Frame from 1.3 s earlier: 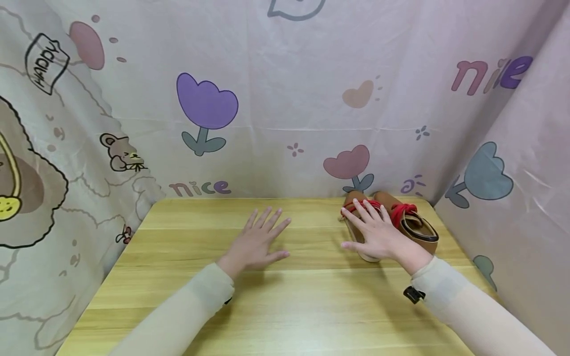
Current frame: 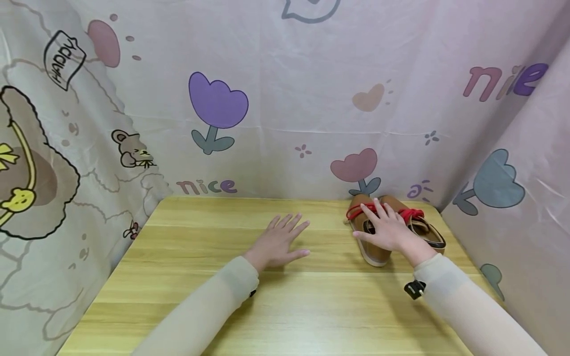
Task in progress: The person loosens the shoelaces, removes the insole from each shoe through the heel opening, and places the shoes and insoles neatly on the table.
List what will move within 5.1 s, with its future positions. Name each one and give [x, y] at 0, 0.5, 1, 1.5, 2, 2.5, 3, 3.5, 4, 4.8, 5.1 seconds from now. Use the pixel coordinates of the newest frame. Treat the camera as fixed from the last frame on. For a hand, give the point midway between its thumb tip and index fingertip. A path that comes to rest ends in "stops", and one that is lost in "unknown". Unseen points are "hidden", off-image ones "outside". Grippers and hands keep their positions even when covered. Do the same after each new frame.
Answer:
brown shoe with red laces: [370, 230] [370, 230] [370, 230] [369, 231] [369, 232] [365, 234] [358, 238] [354, 241] [351, 244] [346, 248] [342, 249]
red shoelace: [360, 210] [360, 210] [360, 210] [360, 211] [359, 211] [355, 215] [348, 221] [343, 226] [340, 229] [337, 233] [333, 235]
right hand: [354, 220] [356, 215] [360, 212] [362, 213] [364, 221] [360, 225] [353, 232] [347, 236] [344, 239] [337, 244] [334, 246]

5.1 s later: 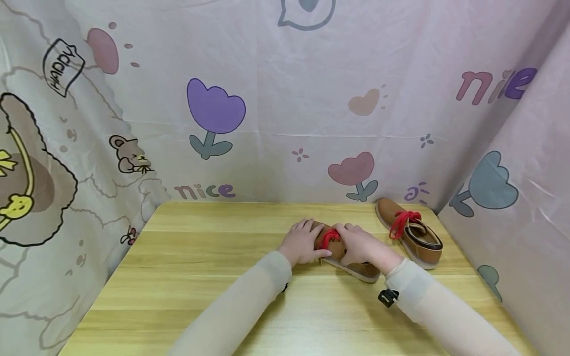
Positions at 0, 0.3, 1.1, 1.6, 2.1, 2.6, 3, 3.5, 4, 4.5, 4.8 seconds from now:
brown shoe with red laces: [340, 251] [337, 252] [335, 252] [335, 252] [328, 252] [315, 256] [307, 258] [301, 262] [298, 265] stops
red shoelace: [330, 237] [327, 240] [326, 240] [326, 239] [319, 242] [307, 246] [299, 250] [292, 254] [290, 256] stops
left hand: [323, 240] [319, 242] [307, 231] [306, 238] [299, 242] [286, 249] [276, 255] [268, 259] stops
right hand: [332, 249] [329, 250] [333, 246] [342, 252] [335, 252] [321, 256] [314, 258] [307, 260] [304, 262] [312, 258] [311, 260]

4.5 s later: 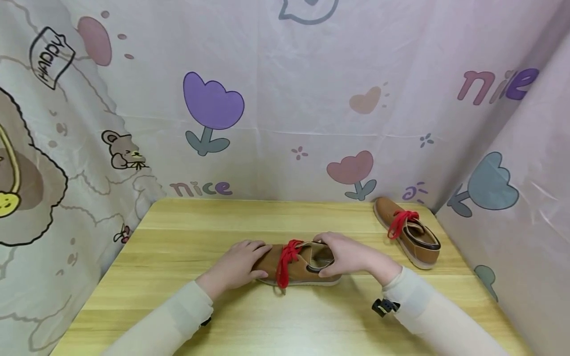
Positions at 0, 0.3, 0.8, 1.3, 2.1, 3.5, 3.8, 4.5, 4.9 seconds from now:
right hand: [311, 259] [310, 260] [309, 260] [310, 260] [289, 232] [285, 238] [284, 241] [287, 247] [290, 239]

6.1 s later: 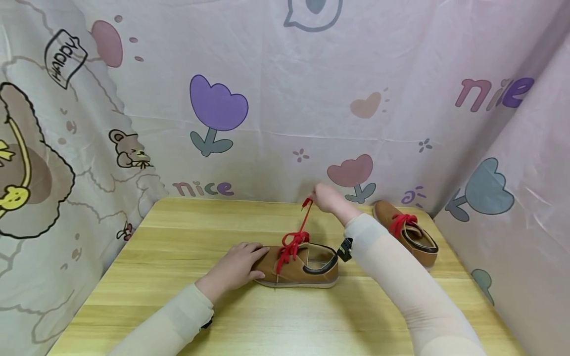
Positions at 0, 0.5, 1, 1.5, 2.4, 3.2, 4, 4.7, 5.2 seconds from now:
red shoelace: [295, 238] [287, 250] [287, 250] [286, 251] [288, 255] [294, 241] [300, 237] [301, 237] [296, 242]
right hand: [306, 202] [298, 215] [277, 232] [278, 240] [289, 245] [298, 215] [310, 198] [316, 192] [308, 203]

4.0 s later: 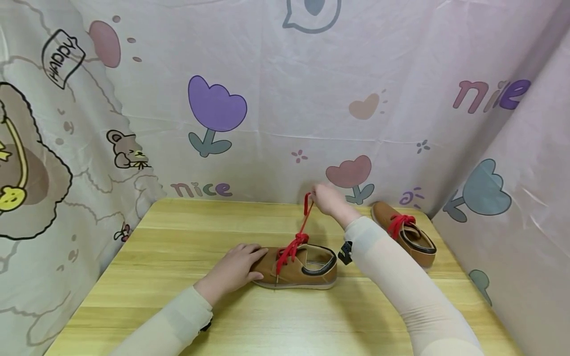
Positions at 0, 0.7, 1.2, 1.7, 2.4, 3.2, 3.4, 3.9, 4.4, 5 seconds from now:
red shoelace: [298, 238] [300, 238] [294, 243] [293, 244] [289, 251] [288, 250] [289, 244] [296, 242] [298, 242] [301, 242]
right hand: [308, 199] [315, 193] [306, 204] [299, 218] [286, 239] [287, 244] [290, 238] [300, 221] [313, 209] [330, 201]

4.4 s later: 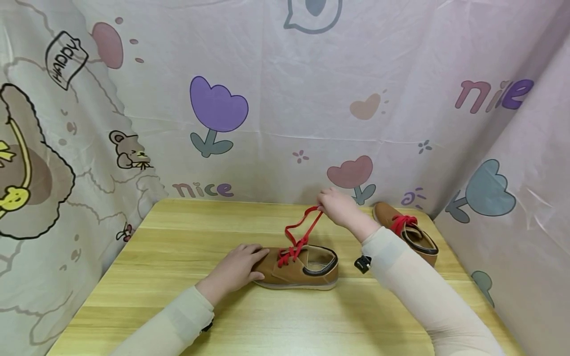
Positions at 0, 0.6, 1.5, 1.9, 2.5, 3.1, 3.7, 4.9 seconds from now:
right hand: [314, 209] [331, 202] [313, 217] [308, 227] [302, 242] [306, 234] [318, 206] [333, 201]

